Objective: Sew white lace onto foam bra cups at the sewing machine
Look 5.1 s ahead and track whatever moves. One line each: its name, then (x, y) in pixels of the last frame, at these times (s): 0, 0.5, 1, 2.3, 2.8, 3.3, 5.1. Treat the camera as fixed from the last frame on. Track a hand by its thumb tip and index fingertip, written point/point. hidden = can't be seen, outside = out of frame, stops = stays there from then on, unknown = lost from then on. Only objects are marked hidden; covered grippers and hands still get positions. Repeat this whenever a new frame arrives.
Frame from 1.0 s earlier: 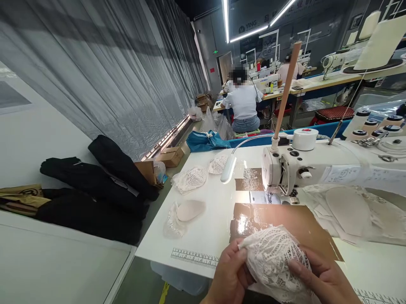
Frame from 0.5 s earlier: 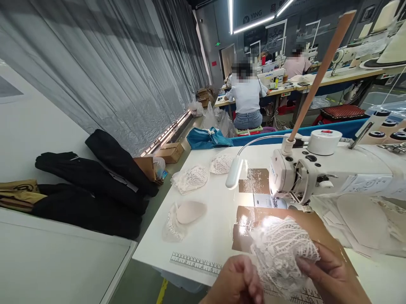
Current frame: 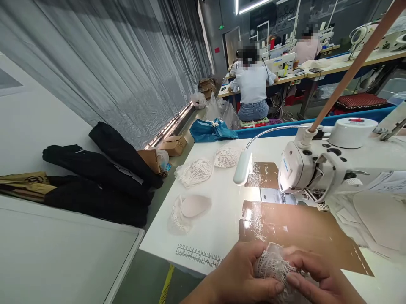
foam bra cup with white lace: (278, 272) (278, 274) (283, 278) (264, 210) (268, 208) (267, 203) (236, 216)
foam bra cup with white lace: (190, 210) (190, 210) (190, 210) (190, 210) (190, 210) (190, 210) (274, 265)
left hand: (286, 296)/(281, 275) (282, 267)/(274, 267) (287, 264)/(273, 265) (294, 232)/(295, 238) (283, 210)/(288, 211) (280, 206)/(285, 203) (269, 256)/(260, 272)
right hand: (285, 274)/(283, 279) (281, 258)/(285, 275) (284, 254)/(291, 269) (296, 222)/(289, 227) (305, 222)/(283, 213) (301, 220)/(281, 206) (272, 267)/(255, 232)

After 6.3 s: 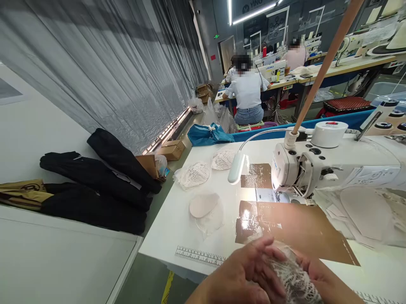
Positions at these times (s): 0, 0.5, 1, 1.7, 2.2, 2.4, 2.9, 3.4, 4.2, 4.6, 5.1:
foam bra cup with white lace: (287, 274) (281, 270) (281, 264) (288, 248) (278, 270) (279, 270) (281, 269) (254, 240) (266, 216) (260, 200) (259, 197)
left hand: outside/(273, 237) (266, 270)/(264, 267) (253, 235)/(275, 243) (270, 271)/(260, 279) (285, 282)/(282, 273) (283, 275)/(279, 270) (282, 257)/(280, 259) (239, 209)/(235, 220) (282, 215)/(287, 222) (275, 206)/(280, 203) (272, 203)/(278, 196)
right hand: (281, 272)/(277, 276) (295, 250)/(287, 258) (309, 245)/(286, 251) (302, 238)/(305, 250) (278, 257)/(280, 272) (280, 250)/(283, 267) (280, 246)/(287, 262) (304, 231)/(297, 234) (301, 224)/(280, 217) (301, 218)/(277, 204) (299, 220)/(276, 207)

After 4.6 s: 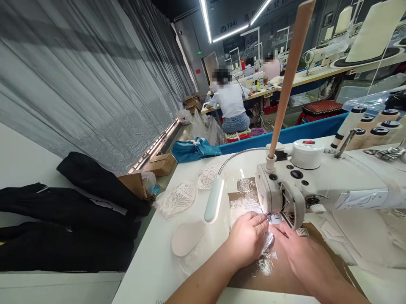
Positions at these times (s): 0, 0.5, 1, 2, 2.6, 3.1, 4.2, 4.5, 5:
foam bra cup with white lace: (252, 223) (251, 219) (260, 252) (267, 261) (253, 236) (257, 244) (254, 237) stops
left hand: (268, 232)/(274, 227) (265, 228)/(270, 218) (265, 276)/(279, 273) (271, 248)/(269, 219) (263, 245)/(260, 249) (261, 241)/(261, 243) (271, 263)/(279, 258) (269, 255)/(274, 240) (262, 250)/(272, 231)
right hand: (298, 243)/(271, 227) (297, 246)/(270, 230) (290, 247)/(276, 238) (290, 240)/(273, 231) (296, 245)/(281, 238) (293, 261)/(278, 263) (296, 258)/(279, 255) (298, 259)/(281, 257) (293, 251)/(278, 251)

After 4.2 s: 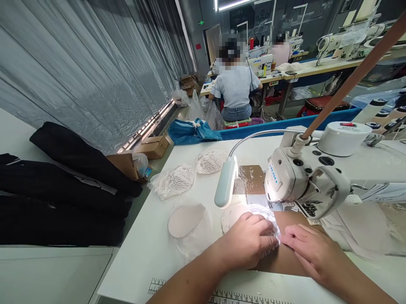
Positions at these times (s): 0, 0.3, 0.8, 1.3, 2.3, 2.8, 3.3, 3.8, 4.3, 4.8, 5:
foam bra cup with white lace: (254, 223) (255, 224) (255, 222) (248, 206) (250, 206) (257, 229) (258, 229) (255, 222) (255, 218) (253, 208) (252, 205)
left hand: (271, 248)/(278, 243) (269, 240)/(274, 227) (261, 235)/(272, 218) (263, 221)/(270, 215) (258, 215)/(260, 208) (270, 226)/(271, 223) (271, 231)/(273, 219) (263, 220)/(264, 211) (271, 233)/(274, 215) (268, 222)/(272, 212) (267, 219)/(271, 210)
right hand: (295, 243)/(277, 240) (297, 244)/(278, 242) (293, 237)/(277, 236) (290, 227)/(269, 215) (290, 225)/(271, 212) (291, 225)/(274, 214) (291, 227)/(272, 220) (285, 239)/(274, 239) (286, 227)/(271, 214) stops

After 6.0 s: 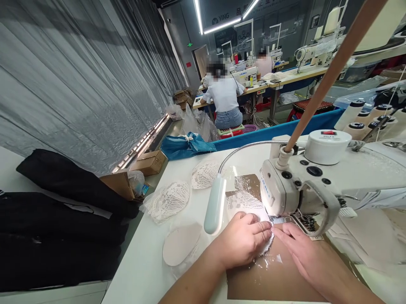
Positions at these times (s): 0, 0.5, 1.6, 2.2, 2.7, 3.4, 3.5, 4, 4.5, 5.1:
left hand: (269, 244)/(274, 234) (273, 242)/(275, 227) (269, 241)/(273, 236) (266, 230)/(267, 235) (266, 228)/(266, 235) (272, 238)/(272, 236) (272, 238)/(274, 235) (272, 240)/(275, 232) (277, 244)/(275, 231) (276, 245)/(275, 231)
right hand: (298, 241)/(272, 229) (296, 239)/(275, 225) (293, 242)/(272, 235) (294, 241)/(273, 226) (292, 239)/(274, 227) (290, 239)/(274, 225) (290, 238)/(275, 226) (290, 237)/(273, 226) (293, 237)/(275, 224) (297, 243)/(276, 230)

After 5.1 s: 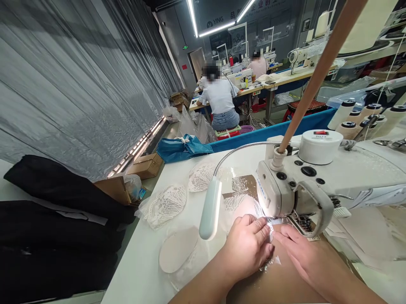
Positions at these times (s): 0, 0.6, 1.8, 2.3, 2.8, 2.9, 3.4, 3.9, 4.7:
foam bra cup with white lace: (181, 254) (181, 254) outside (275, 272) (278, 276) (277, 272) (262, 262) (258, 258) (268, 275)
foam bra cup with white lace: (246, 216) (242, 210) (226, 203) stops
left hand: (274, 247)/(273, 233) (266, 229)/(266, 216) (206, 300)/(203, 288) (261, 243)/(265, 227) (282, 269)/(276, 237) (282, 267)/(273, 229) (268, 257)/(268, 224) (278, 273)/(270, 245) (275, 257)/(270, 242)
right hand: (295, 244)/(274, 231) (289, 241)/(270, 227) (288, 249)/(275, 241) (287, 262)/(293, 272) (288, 247)/(274, 234) (288, 245)/(274, 235) (283, 241)/(271, 230) (291, 239)/(278, 233) (278, 249)/(270, 237)

